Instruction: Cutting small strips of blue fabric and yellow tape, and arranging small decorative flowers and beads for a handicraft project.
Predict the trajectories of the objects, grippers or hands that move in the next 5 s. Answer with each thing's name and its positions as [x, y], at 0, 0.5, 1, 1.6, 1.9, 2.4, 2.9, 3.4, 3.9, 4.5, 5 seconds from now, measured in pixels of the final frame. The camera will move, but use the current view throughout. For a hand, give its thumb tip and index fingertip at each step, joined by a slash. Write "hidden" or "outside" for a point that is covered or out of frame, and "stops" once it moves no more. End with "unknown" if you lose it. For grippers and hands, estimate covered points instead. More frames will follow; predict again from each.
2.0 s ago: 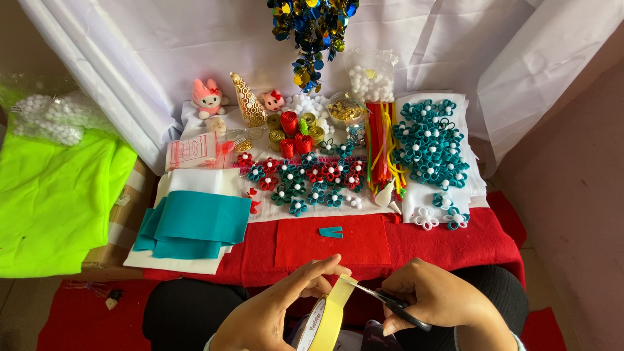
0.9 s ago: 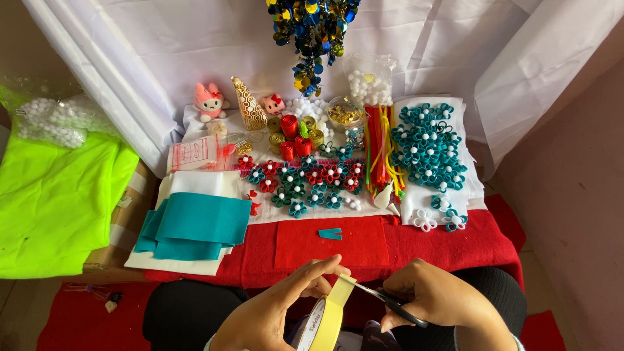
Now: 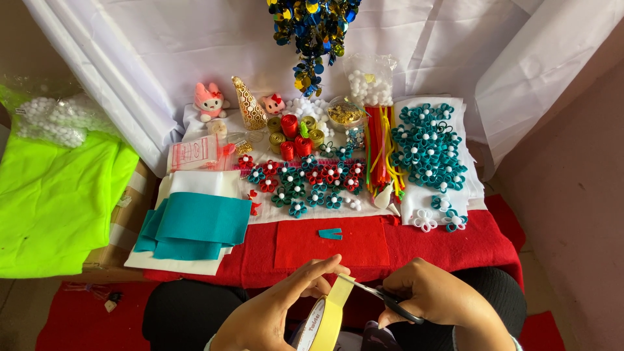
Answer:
yellow tape roll: [320, 325] [319, 326] [300, 248] [294, 249] [286, 246] stops
black-handled scissors: [384, 298] [377, 290] [369, 261] [367, 275] [385, 257] [390, 253] [386, 253] [348, 280] [341, 282] stops
small yellow tape piece: hidden [346, 267] [311, 207] [313, 217] [330, 243] [344, 258] [340, 263] [328, 244] stops
left hand: outside/[337, 262] outside/[338, 263] [302, 265]/[312, 205] [302, 253]/[299, 212] [304, 290]/[307, 237] [324, 294]/[322, 245] [331, 268]/[332, 265] [321, 253]/[325, 248] stops
right hand: [378, 326]/[401, 313] [374, 321]/[396, 307] [364, 288]/[378, 281] [356, 289]/[356, 281] [355, 280]/[357, 255] [356, 260]/[358, 257] [351, 265]/[353, 258] [335, 300]/[333, 293] [328, 300]/[335, 305] stops

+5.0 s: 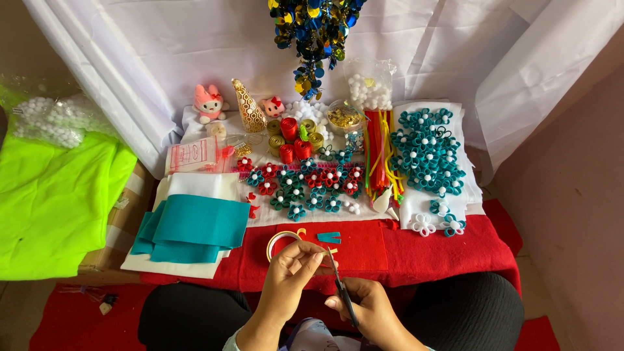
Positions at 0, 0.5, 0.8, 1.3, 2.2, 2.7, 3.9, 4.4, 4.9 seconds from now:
black-handled scissors: [341, 286] [343, 279] [367, 247] [370, 241] stops
small teal felt strip: [330, 240] [330, 240] [330, 240] [330, 240] [330, 240] [334, 239] [342, 265] stops
small yellow tape piece: [331, 252] [324, 250] [316, 239] [328, 244] hidden hidden hidden hidden hidden
left hand: [320, 258]/[325, 254] [318, 255]/[323, 253] [309, 248]/[314, 243] [314, 256]/[326, 250] [319, 262]/[315, 236] [318, 261]/[315, 238] [333, 278]/[341, 272] [338, 281]/[336, 265] [334, 275]/[335, 264]
right hand: [328, 302]/[339, 309] [329, 294]/[339, 299] [363, 267]/[376, 241] [361, 251]/[361, 248] [345, 246]/[337, 223] [347, 246]/[342, 221] [354, 272]/[347, 240] [350, 279]/[349, 247] [348, 281]/[352, 247]

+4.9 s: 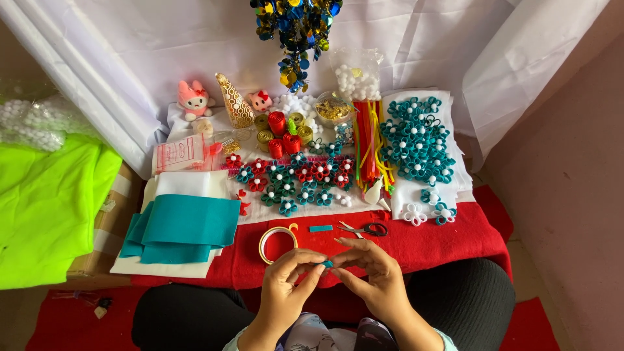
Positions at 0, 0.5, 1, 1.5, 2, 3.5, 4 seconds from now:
small teal felt strip: [328, 263] [327, 264] [316, 262] [315, 261] [318, 261] [324, 266] [327, 269]
right hand: [338, 275]/[340, 241] [337, 272]/[341, 242] [337, 276]/[346, 243] [338, 273]/[332, 265] [337, 268]/[328, 264] [330, 276]/[330, 267] [329, 277]/[330, 270]

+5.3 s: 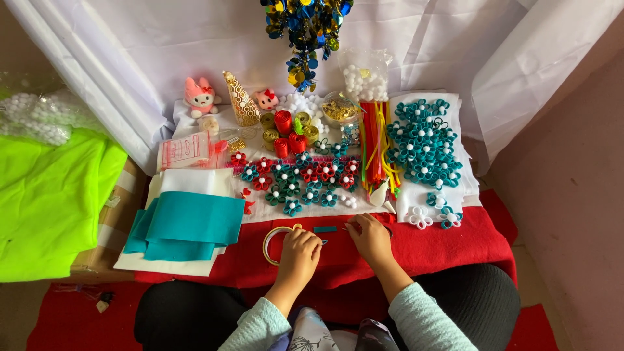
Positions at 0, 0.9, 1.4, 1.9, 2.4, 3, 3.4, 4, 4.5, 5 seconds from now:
small teal felt strip: [325, 229] [324, 229] [321, 235] [325, 258] [332, 267] [337, 266] [335, 266] [328, 266] [320, 262] [317, 262]
left hand: [319, 246]/[320, 246] [310, 245]/[311, 241] [320, 247]/[322, 237] [325, 260]/[325, 245] [328, 267]/[327, 249] [336, 273]/[336, 256] [331, 269]/[334, 255] [329, 269]/[328, 258] [324, 267]/[323, 256] [322, 265]/[322, 256]
right hand: [349, 227]/[352, 224] [337, 233]/[328, 210] [332, 250]/[337, 218] [337, 276]/[337, 247] [341, 272]/[350, 231] [340, 269]/[350, 229] [337, 271]/[346, 229] [340, 267]/[349, 230] [340, 274]/[349, 237] [341, 272]/[335, 254]

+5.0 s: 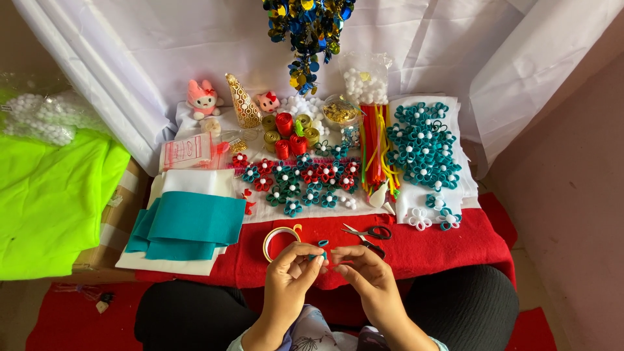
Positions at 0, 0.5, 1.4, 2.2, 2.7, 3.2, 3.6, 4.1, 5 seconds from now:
small teal felt strip: [318, 256] [318, 256] [319, 255] [319, 257] [318, 259] [326, 257] [329, 259] stops

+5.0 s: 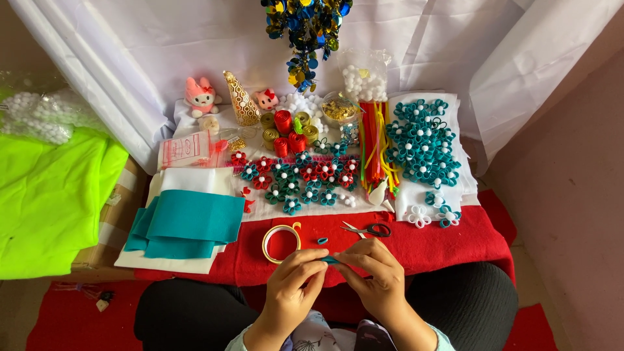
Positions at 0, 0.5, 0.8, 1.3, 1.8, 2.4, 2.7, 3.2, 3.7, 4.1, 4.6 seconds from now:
black-handled scissors: [366, 233] [366, 233] [366, 233] [366, 230] [368, 231] [377, 233] [381, 233] [362, 239] [373, 239] [347, 273] [329, 283]
small teal felt strip: [330, 259] [332, 231] stops
wide teal felt sheet: [197, 216] [197, 216] [197, 216] [197, 216] [197, 216] [207, 216] [234, 219] [276, 226] [282, 228] [276, 225] [275, 226]
left hand: [326, 269]/[326, 263] [303, 256]/[296, 224] [295, 261]/[293, 223] [299, 255]/[291, 222] [244, 233]/[225, 224] [209, 229]/[209, 229] [234, 228]/[235, 219] [292, 254]/[287, 234] [318, 256]/[314, 245] [309, 253]/[299, 239] [309, 256]/[298, 244]
right hand: [336, 268]/[336, 257] [339, 237]/[339, 231] [336, 236]/[337, 229] [374, 249]/[379, 229] [374, 249]/[379, 232] [378, 249]/[382, 236] [366, 248]/[369, 235] [332, 258]/[343, 233] [342, 257]/[351, 232] [330, 289]/[333, 269] [311, 301]/[319, 290]

